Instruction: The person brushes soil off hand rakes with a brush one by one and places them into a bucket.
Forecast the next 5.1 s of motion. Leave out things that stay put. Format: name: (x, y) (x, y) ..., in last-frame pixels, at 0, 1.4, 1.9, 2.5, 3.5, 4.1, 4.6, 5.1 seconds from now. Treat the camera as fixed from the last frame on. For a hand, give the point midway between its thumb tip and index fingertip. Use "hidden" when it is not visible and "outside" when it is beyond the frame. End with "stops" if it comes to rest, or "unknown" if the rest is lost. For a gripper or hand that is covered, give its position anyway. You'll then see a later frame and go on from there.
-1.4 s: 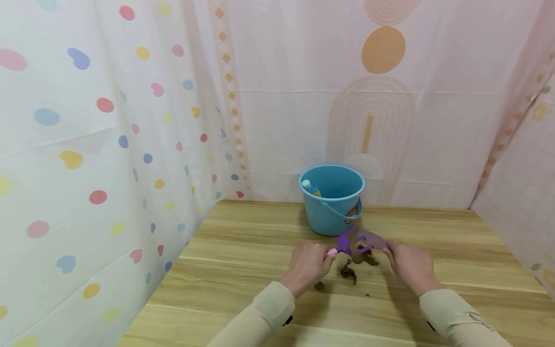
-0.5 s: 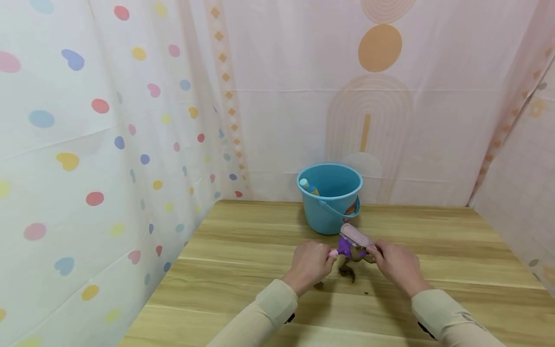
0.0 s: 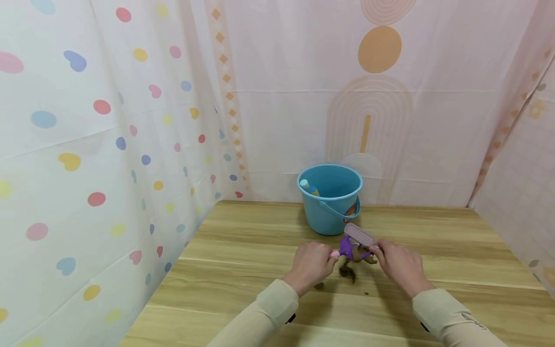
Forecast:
pink cleaning brush: (366, 240) (374, 240) (374, 236) (360, 246) (357, 247) (361, 246) (362, 241) (360, 248)
right hand: (362, 251) (368, 251) (366, 245) (355, 256) (350, 255) (355, 257) (355, 253) (354, 258)

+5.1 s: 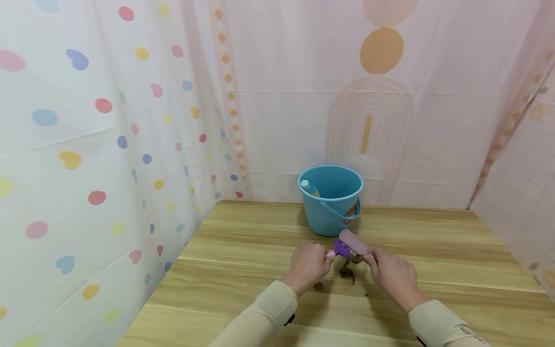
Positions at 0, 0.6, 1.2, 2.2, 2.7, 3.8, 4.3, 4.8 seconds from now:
pink cleaning brush: (360, 249) (373, 244) (362, 249) (361, 250) (362, 249) (363, 240) (366, 247) (372, 243)
right hand: (355, 259) (364, 254) (357, 259) (357, 260) (358, 260) (355, 250) (359, 257) (365, 253)

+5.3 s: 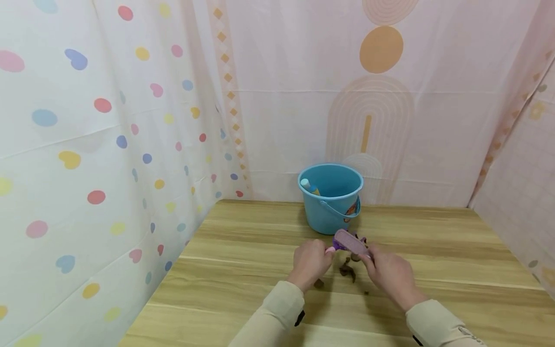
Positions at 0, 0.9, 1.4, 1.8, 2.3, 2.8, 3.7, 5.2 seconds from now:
pink cleaning brush: (359, 248) (362, 244) (363, 243) (364, 242) (366, 240) (360, 239) (366, 245) (381, 236)
right hand: (351, 255) (356, 254) (357, 253) (358, 252) (359, 248) (354, 248) (358, 251) (370, 243)

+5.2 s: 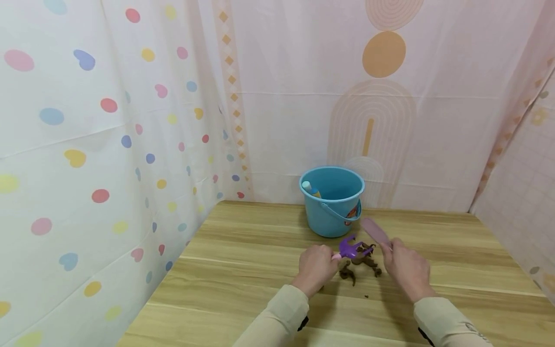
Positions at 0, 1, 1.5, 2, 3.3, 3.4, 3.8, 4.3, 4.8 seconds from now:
pink cleaning brush: (382, 239) (385, 241) (365, 248) (367, 246) (379, 239) (371, 239) (364, 247) (369, 244) (372, 244)
right hand: (370, 246) (375, 247) (357, 257) (362, 257) (370, 248) (364, 249) (356, 257) (362, 255) (365, 253)

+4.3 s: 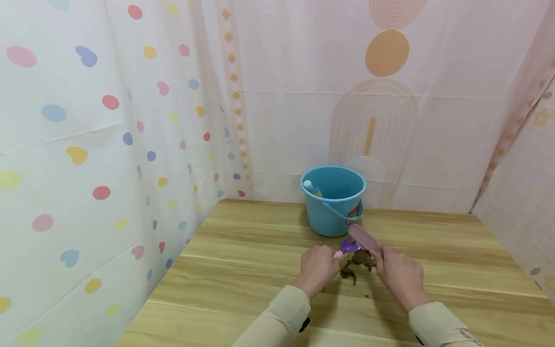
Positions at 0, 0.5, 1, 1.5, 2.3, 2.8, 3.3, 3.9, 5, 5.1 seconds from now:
pink cleaning brush: (370, 244) (373, 244) (376, 242) (387, 241) (382, 241) (394, 243) (370, 248) (391, 243) (381, 233) (380, 234)
right hand: (363, 255) (366, 253) (369, 253) (378, 249) (372, 253) (384, 250) (361, 257) (382, 249) (371, 244) (370, 244)

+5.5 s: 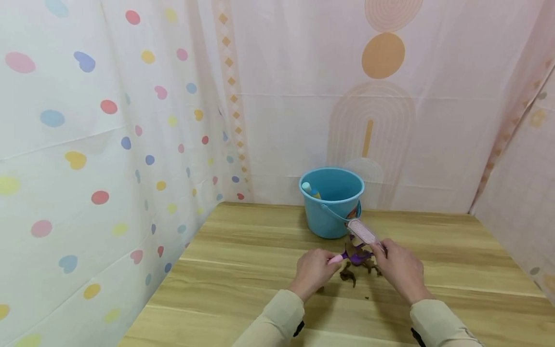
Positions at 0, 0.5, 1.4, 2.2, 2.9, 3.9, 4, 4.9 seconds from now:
pink cleaning brush: (369, 238) (369, 244) (366, 246) (374, 245) (367, 248) (358, 248) stops
right hand: (362, 248) (361, 254) (360, 252) (368, 255) (358, 259) stops

